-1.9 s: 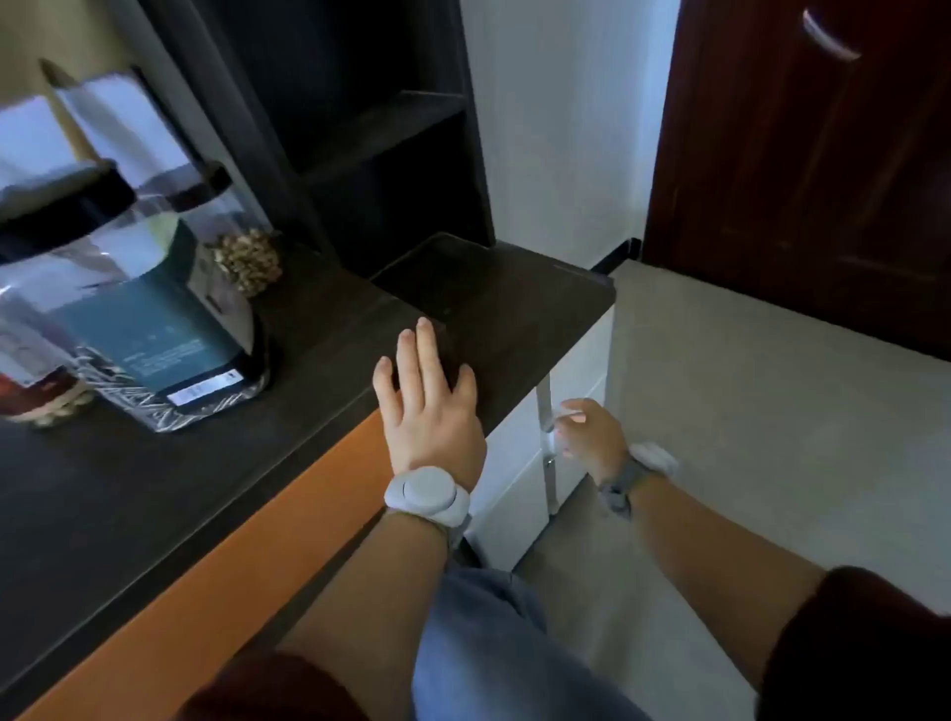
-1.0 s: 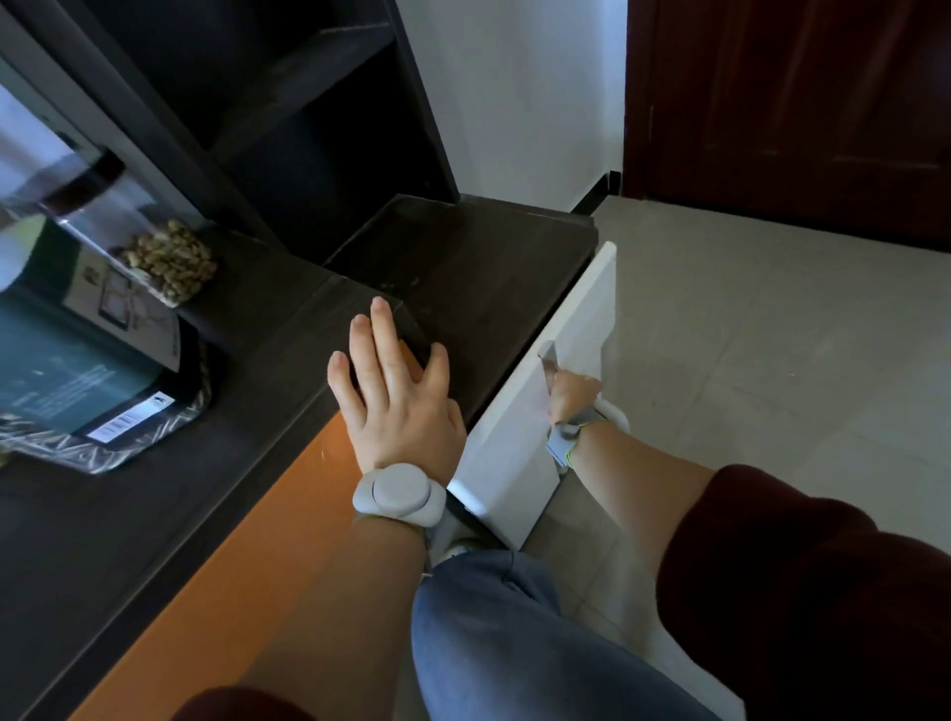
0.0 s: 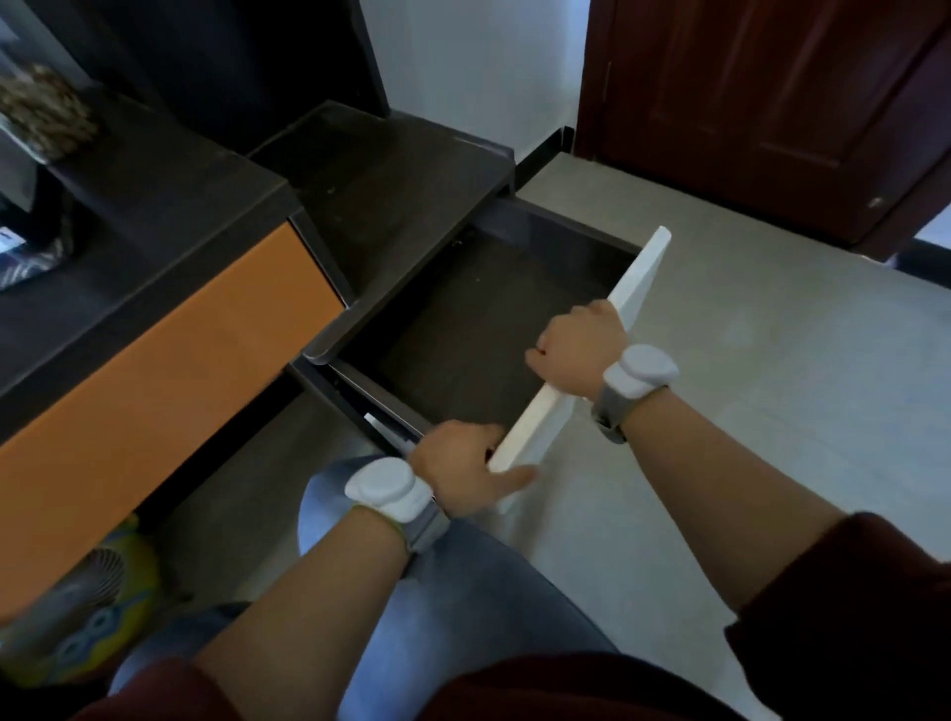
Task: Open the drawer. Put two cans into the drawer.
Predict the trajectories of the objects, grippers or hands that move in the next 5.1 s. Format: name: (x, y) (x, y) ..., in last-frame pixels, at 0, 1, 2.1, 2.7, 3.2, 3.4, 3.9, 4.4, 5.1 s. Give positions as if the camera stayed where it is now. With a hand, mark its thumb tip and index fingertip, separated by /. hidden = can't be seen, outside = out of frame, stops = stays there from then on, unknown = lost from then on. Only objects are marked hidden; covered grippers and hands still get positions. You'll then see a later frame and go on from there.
dark drawer with white front: (505, 334) (512, 356) stops
black-lidded seed jar with teal label: (22, 223) (22, 223) outside outside (487, 343) (482, 406) (478, 422) (485, 479) (508, 422)
peanut can with red and white label: outside outside outside outside (272, 352) (279, 387) (268, 392) (278, 374) (550, 345)
left hand: (539, 466)/(497, 467) (138, 229)/(121, 176) outside outside (332, 329)/(280, 301) (333, 359)/(287, 335) (324, 363)/(284, 339) (273, 323)/(284, 330) (517, 426)/(457, 355)
right hand: (527, 343)/(560, 366) (343, 237)/(372, 256) outside outside (449, 350)/(520, 233) (447, 423)/(473, 321) (462, 453)/(470, 357) (333, 458)/(349, 299) (561, 398)/(575, 321)

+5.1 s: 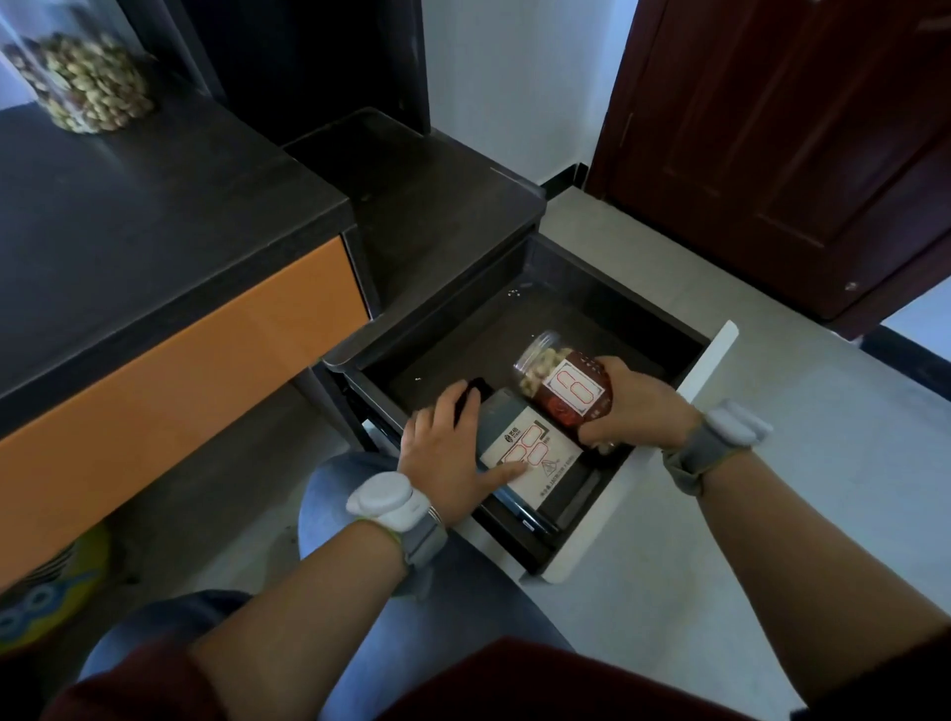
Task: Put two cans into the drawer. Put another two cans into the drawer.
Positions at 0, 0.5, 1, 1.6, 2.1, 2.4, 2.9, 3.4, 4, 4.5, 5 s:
peanut can with red and white label: (568, 387) (567, 402) (576, 407) stops
clear pistachio can with brown lid: (74, 62) (74, 62) (74, 62) (43, 34) (13, 43) outside outside outside (461, 174) (601, 301) (614, 374)
orange snack can with brown label: outside outside outside outside outside outside outside outside (288, 213) (471, 323) (489, 348)
left hand: (528, 461)/(476, 381) (515, 461)/(464, 377) (57, 157)/(48, 158) (51, 253)/outside outside unknown
right hand: (570, 438)/(589, 364) (583, 444)/(593, 422) (250, 173)/(274, 161) (12, 97)/(112, 16) outside outside outside outside (480, 159)/(431, 166) (583, 300)/(612, 268) (602, 377)/(628, 364)

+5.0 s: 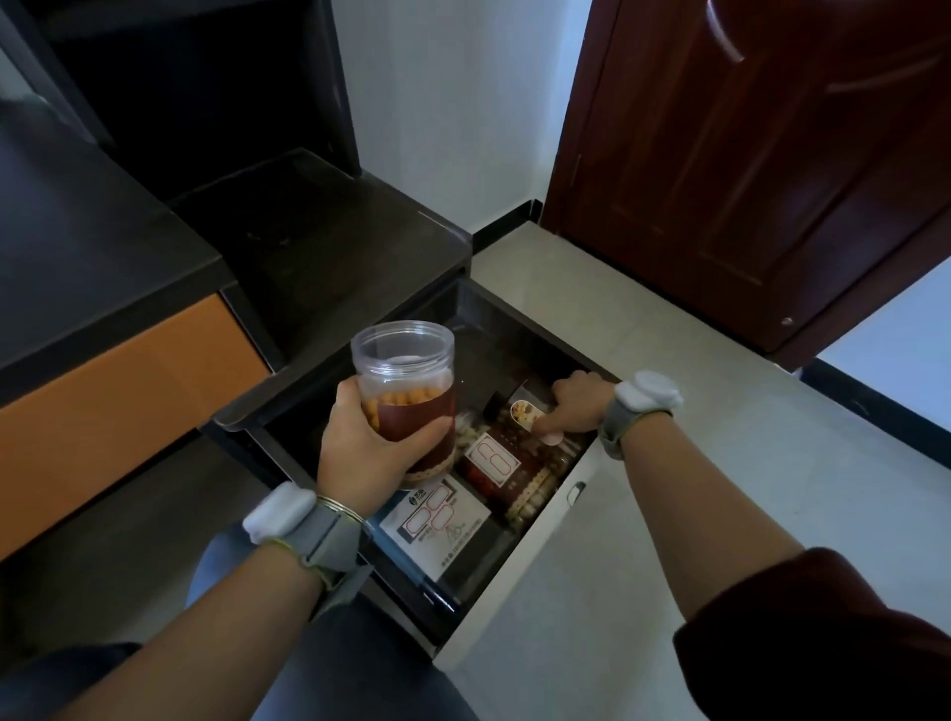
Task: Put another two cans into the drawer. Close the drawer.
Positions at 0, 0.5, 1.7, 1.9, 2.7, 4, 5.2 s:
dark drawer with white front: (453, 461) (453, 461) (453, 461) (453, 461) (453, 461) (423, 413) (376, 352)
orange snack can with brown label: (406, 398) (409, 398) (446, 340) (434, 356) (440, 341) (407, 318) hidden
left hand: (445, 426)/(387, 382) (444, 425)/(390, 378) (426, 450)/(397, 422) (424, 450)/(395, 422) (421, 448)/(393, 421) (444, 482)/(435, 428) (354, 362)/(333, 309)
right hand: (524, 428)/(554, 411) (527, 436)/(546, 401) (475, 368)/(447, 303) (469, 351)/(425, 316) (417, 350)/(417, 314) (516, 361)/(504, 344) (399, 352)/(358, 266)

